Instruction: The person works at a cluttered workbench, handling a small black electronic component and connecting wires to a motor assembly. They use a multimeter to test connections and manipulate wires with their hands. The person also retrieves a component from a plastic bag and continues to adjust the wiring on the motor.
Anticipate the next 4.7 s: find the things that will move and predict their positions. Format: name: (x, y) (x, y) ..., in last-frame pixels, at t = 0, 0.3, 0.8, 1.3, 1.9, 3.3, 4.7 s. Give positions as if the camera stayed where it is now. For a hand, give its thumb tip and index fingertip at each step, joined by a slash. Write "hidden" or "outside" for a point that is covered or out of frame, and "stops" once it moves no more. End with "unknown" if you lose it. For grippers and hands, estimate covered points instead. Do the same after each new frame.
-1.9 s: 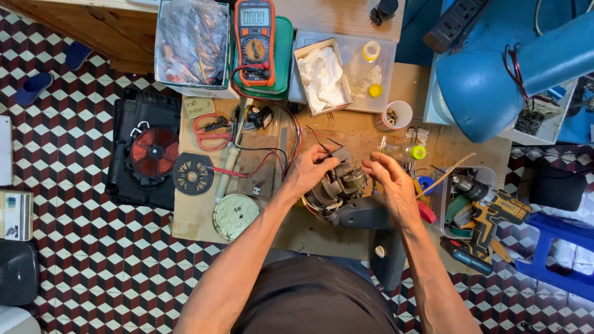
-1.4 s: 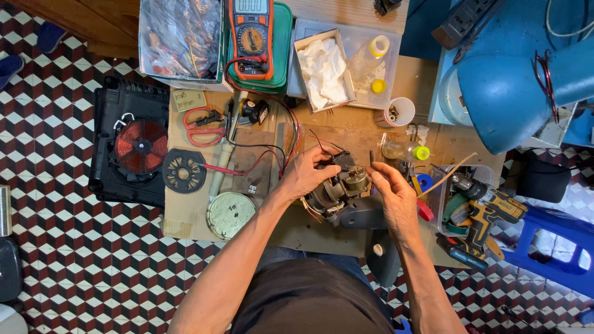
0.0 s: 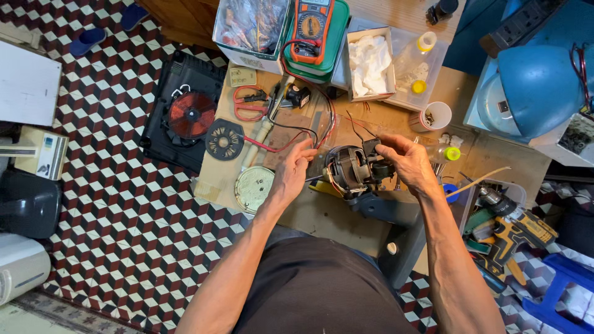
black capacitor with wire leads: (371, 148) (368, 149) (368, 147) (367, 148) (368, 148) (349, 132) (332, 179)
left hand: (302, 157)/(307, 140) (311, 161)/(316, 140) (334, 153)/(335, 139) (354, 145)/(353, 142) (359, 146)/(355, 141) (348, 142)/(339, 127) (329, 188)/(330, 174)
right hand: (379, 148)/(378, 137) (376, 148)/(375, 136) (377, 148)/(374, 136) (377, 148)/(374, 137) (378, 150)/(376, 140) (403, 172)/(402, 162) (419, 256)/(435, 248)

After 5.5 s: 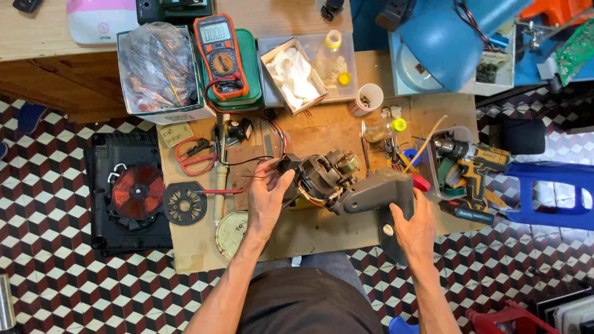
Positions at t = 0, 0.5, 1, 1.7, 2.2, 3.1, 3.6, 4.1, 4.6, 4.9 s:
black capacitor with wire leads: (289, 165) (316, 145) (321, 144) (318, 142) (324, 147) (339, 146) (340, 149) (333, 148) (329, 146) (346, 128)
left hand: (289, 174)/(282, 160) (316, 155)/(308, 144) (320, 154)/(312, 143) (317, 152)/(310, 140) (322, 158)/(314, 145) (300, 160)/(297, 128) (306, 148)/(312, 140) (320, 151)/(319, 141) (331, 151)/(332, 131) (333, 124)/(337, 117)
right hand: (390, 208)/(410, 190) (364, 162)/(359, 160) (357, 165)/(356, 162) (371, 167)/(367, 163) (370, 169)/(368, 162) (341, 155)/(348, 143) (340, 159)/(349, 147) (335, 159)/(342, 148) (336, 154)/(345, 138) (364, 130)/(360, 120)

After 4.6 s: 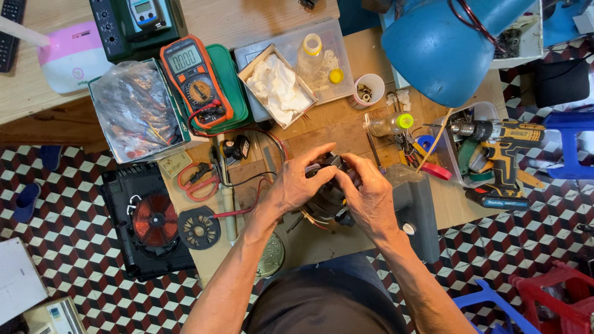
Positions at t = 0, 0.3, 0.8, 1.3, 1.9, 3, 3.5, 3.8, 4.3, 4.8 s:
black capacitor with wire leads: (329, 164) (345, 144) (351, 141) (352, 139) (290, 183) (223, 180) (184, 124) (183, 131) hidden hidden
clear plastic bag of components: (136, 109) (136, 109) (136, 109) (136, 109) (136, 109) (135, 89) (118, 104) (117, 100) (110, 110) (145, 95)
left hand: (331, 171)/(331, 145) (328, 144)/(334, 130) (334, 135)/(346, 134) (331, 141)/(347, 138) (269, 186)/(276, 180) (166, 97)/(160, 93) (99, 93)/(113, 96) (99, 99)/(108, 99) (99, 137)/(85, 120) (151, 140)/(114, 113)
right hand: (337, 174)/(345, 155) (365, 146)/(360, 131) (370, 141)/(368, 130) (369, 138)/(361, 137) (311, 153)/(295, 156) (205, 153)/(208, 167) (175, 122)/(183, 116) (178, 137)/(185, 125) (137, 107)/(139, 96) (178, 70)/(186, 77)

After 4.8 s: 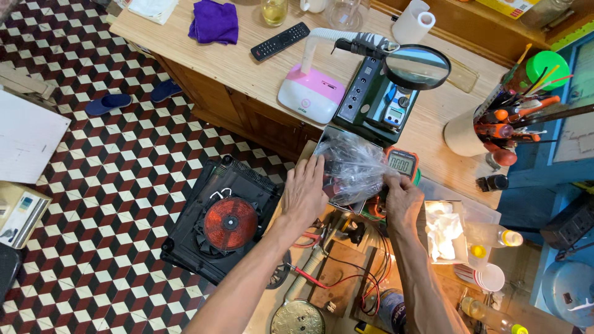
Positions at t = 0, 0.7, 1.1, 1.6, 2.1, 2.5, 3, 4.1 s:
black capacitor with wire leads: hidden hidden (371, 200) (374, 212) (377, 223) (376, 230) (379, 219) hidden
clear plastic bag of components: (353, 169) (347, 165) (352, 161) (363, 172) (358, 181) (360, 182) (366, 172) (344, 174)
left hand: (322, 193)/(317, 158) (322, 188)/(324, 158) (357, 189)/(357, 164) (413, 224)/(422, 194) (334, 181)/(320, 148) (322, 179)/(324, 171) (364, 188)/(362, 184) (336, 168)/(321, 142)
right hand: (389, 174)/(383, 178) (362, 173)/(363, 177) (386, 169)/(360, 182) (427, 212)/(418, 184) (394, 195)/(379, 190) (388, 198)/(409, 190) (388, 197)/(383, 193) (374, 174)/(376, 176)

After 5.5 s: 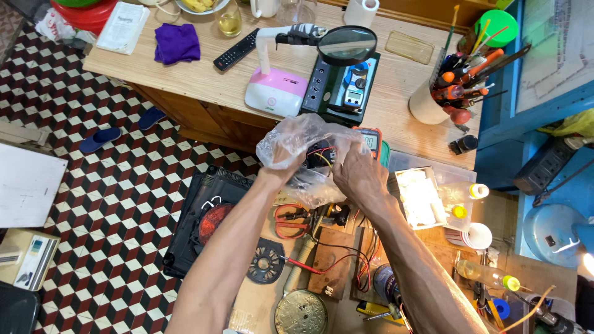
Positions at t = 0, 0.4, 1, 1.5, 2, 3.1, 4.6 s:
black capacitor with wire leads: hidden hidden hidden hidden (392, 288) outside outside
black capacitor with wire leads: hidden hidden hidden (305, 151) (357, 233) outside (465, 326)
left hand: (300, 141)/(311, 120) (308, 145)/(309, 124) (309, 148)/(304, 126) (311, 167)/(299, 139) (362, 253)/(354, 218) outside/(474, 330) outside/(453, 310)
right hand: (337, 155)/(357, 145) (339, 161)/(362, 130) (336, 178)/(344, 148) (336, 180)/(338, 167) (390, 249)/(374, 235) outside/(459, 326) outside/(466, 316)

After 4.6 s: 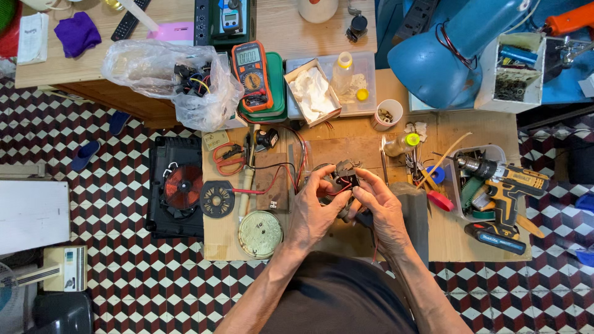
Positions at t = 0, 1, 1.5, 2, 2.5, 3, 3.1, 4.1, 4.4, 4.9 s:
black capacitor with wire leads: (365, 219) (358, 216) (364, 124) (223, 95) hidden hidden hidden hidden hidden hidden
black capacitor with wire leads: (345, 178) (338, 177) (291, 175) (242, 192) (225, 195) (281, 189) (304, 193) (350, 194) (343, 204) (348, 207)
left hand: (348, 193)/(332, 168) (336, 190)/(330, 173) (293, 184)/(287, 171) (242, 199)/(236, 190) (218, 197)/(221, 189) (264, 189)/(276, 184) (286, 194)/(295, 186) (339, 208)/(339, 196) (341, 222)/(339, 210) (344, 233)/(337, 218)
right hand: (357, 192)/(355, 172) (351, 190)/(344, 172) (367, 108)/(365, 109) (217, 83)/(216, 82) (181, 87)/(183, 64) (297, 198)/(296, 175) (312, 210)/(311, 185) (364, 204)/(351, 198) (362, 207)/(350, 198) (362, 209)/(349, 195)

